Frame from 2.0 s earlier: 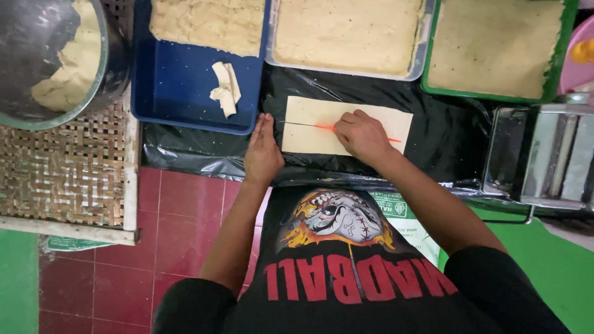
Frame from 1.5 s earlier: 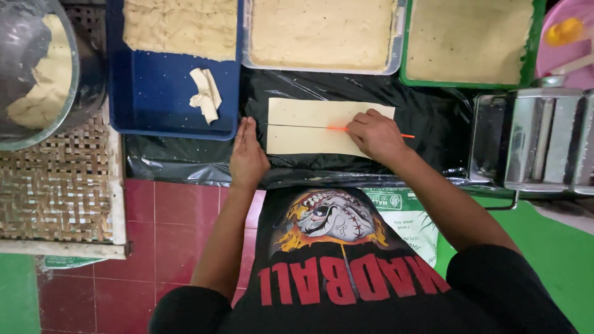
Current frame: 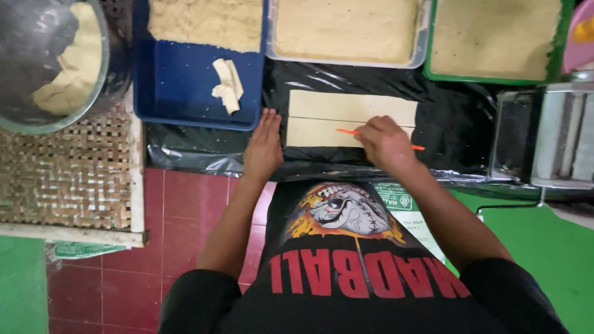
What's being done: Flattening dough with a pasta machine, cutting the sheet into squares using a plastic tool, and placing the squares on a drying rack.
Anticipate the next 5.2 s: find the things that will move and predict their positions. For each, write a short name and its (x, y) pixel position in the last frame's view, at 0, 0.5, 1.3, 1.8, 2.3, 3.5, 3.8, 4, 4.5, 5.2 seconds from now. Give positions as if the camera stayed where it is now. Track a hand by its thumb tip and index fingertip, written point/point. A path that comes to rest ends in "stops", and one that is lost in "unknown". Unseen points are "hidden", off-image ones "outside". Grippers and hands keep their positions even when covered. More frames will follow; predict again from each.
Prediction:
orange plastic spatula: (380, 139) (319, 146) (315, 144) (324, 146) (356, 148) (467, 153) (438, 139) (388, 121) (339, 97) (335, 96)
right hand: (359, 135)/(360, 133) (297, 145)/(299, 145) (294, 144)/(296, 144) (305, 146)/(306, 147) (339, 150)/(340, 149) (448, 156)/(444, 152) (415, 136)/(418, 133) (368, 121)/(365, 115) (316, 99)/(321, 99) (312, 97)/(317, 98)

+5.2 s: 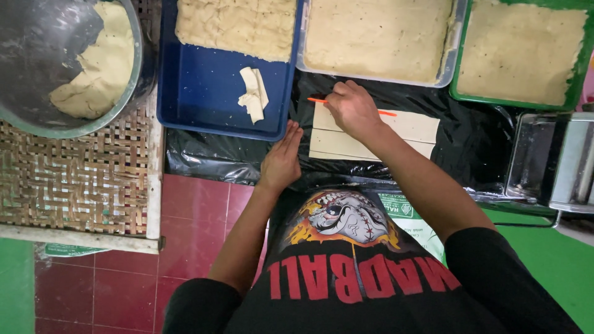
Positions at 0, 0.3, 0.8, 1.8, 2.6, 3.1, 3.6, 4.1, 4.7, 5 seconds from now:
orange plastic spatula: (352, 107) (350, 107) (420, 98) (348, 111) (360, 113) (383, 116) (421, 118) (458, 122) (492, 125) (448, 141)
right hand: (327, 106)/(333, 108) (326, 108)/(332, 108) (392, 91)/(399, 88) (322, 110)/(327, 109) (340, 113)/(343, 115) (362, 113)/(365, 118) (396, 118)/(397, 119) (431, 121)/(433, 122) (466, 127)/(469, 125) (437, 134)/(440, 132)

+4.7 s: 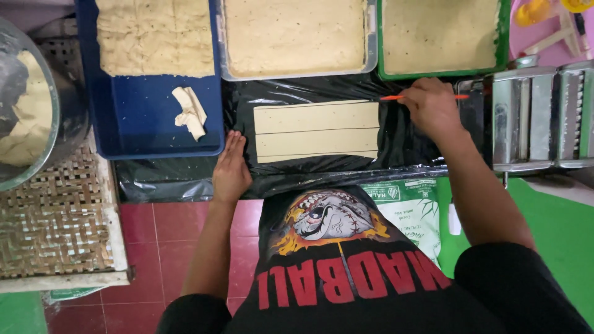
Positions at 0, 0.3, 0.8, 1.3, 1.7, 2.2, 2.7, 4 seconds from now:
orange plastic spatula: (424, 97) (380, 122) (311, 170) (296, 156) (289, 137) (290, 135) (294, 136) (284, 133)
left hand: (239, 158)/(241, 137) (232, 157)/(235, 134) (271, 156)/(278, 141) (165, 224)/(165, 223) (170, 207)/(174, 206) (182, 173)/(193, 170) (241, 101)/(258, 92) (251, 100)/(267, 90)
right hand: (401, 104)/(403, 101) (368, 117)/(371, 114) (315, 134)/(303, 150) (288, 139)/(294, 137) (282, 119)/(291, 124) (284, 117)/(292, 123) (287, 118)/(296, 122) (277, 115)/(285, 120)

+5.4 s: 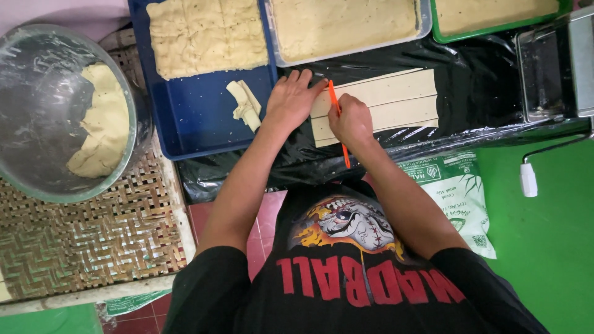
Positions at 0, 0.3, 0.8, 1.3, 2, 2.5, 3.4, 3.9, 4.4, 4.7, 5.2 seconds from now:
orange plastic spatula: (340, 123) (343, 136) (350, 163) (362, 141) (353, 120) (354, 119) (360, 158) (375, 143) (372, 117) stops
left hand: (312, 95)/(325, 82) (312, 94)/(327, 82) (308, 96)/(326, 82) (315, 93)/(329, 79) (326, 93)/(342, 79) (320, 94)/(342, 79) (317, 95)/(343, 79) (324, 91)/(346, 76) (340, 85)/(359, 74) stops
right hand: (333, 107)/(341, 110) (337, 117)/(345, 121) (344, 146)/(352, 149) (356, 124)/(364, 130) (346, 102)/(354, 108) (347, 102)/(355, 108) (354, 139)/(362, 145) (368, 126)/(377, 134) (367, 98)/(374, 105) stops

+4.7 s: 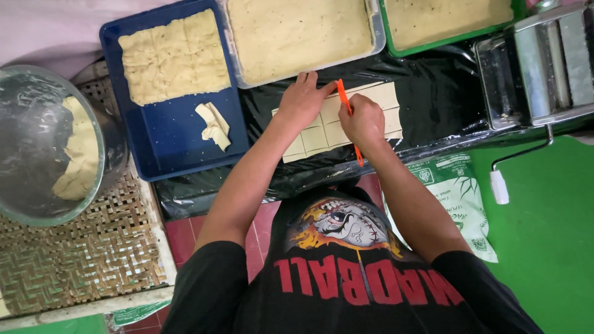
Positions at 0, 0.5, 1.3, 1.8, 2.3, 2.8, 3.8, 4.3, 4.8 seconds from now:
orange plastic spatula: (351, 122) (350, 122) (353, 136) (370, 174) (375, 118) (373, 117) (375, 129) (393, 169) (396, 113)
left hand: (317, 98)/(336, 84) (319, 97)/(337, 82) (320, 96)/(337, 83) (315, 96)/(339, 81) (335, 94)/(357, 77) (340, 93)/(361, 78) (339, 93)/(361, 77) (337, 93)/(362, 77) (354, 90)/(377, 74)
right hand: (343, 106)/(350, 110) (343, 105)/(351, 110) (347, 119)/(355, 123) (362, 157)/(371, 163) (368, 102)/(376, 105) (366, 100)/(374, 105) (369, 113)/(377, 117) (384, 151)/(393, 156) (389, 95)/(397, 100)

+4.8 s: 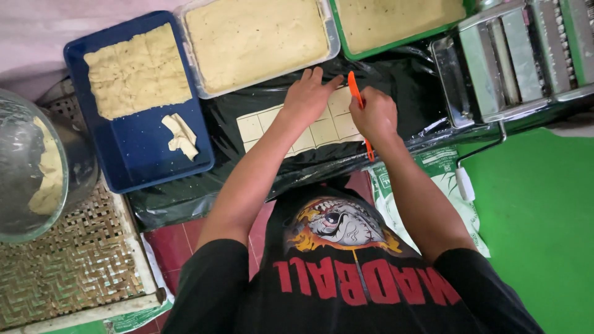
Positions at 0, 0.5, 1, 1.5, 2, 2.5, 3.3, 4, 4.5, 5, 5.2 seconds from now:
orange plastic spatula: (362, 115) (362, 115) (362, 116) (373, 151) (407, 124) (405, 79) stops
thin dough trimming strip: hidden hidden hidden (361, 112) (361, 112) (364, 107) (365, 110) (364, 118) (368, 125) stops
left hand: (319, 95)/(341, 78) (323, 94)/(348, 75) (325, 94)/(348, 76) (322, 95)/(347, 78) (323, 95)/(341, 77) (306, 118)/(317, 101) (258, 149)/(256, 136) (255, 152)/(247, 140) stops
right hand: (354, 98)/(362, 102) (354, 97)/(362, 101) (354, 98)/(363, 102) (365, 134)/(375, 139) (396, 119)/(403, 122) (368, 91)/(363, 80) (377, 110)/(362, 100) (374, 120)/(366, 110) (375, 134)/(373, 125) (370, 136)/(372, 130) (368, 137)/(370, 118)

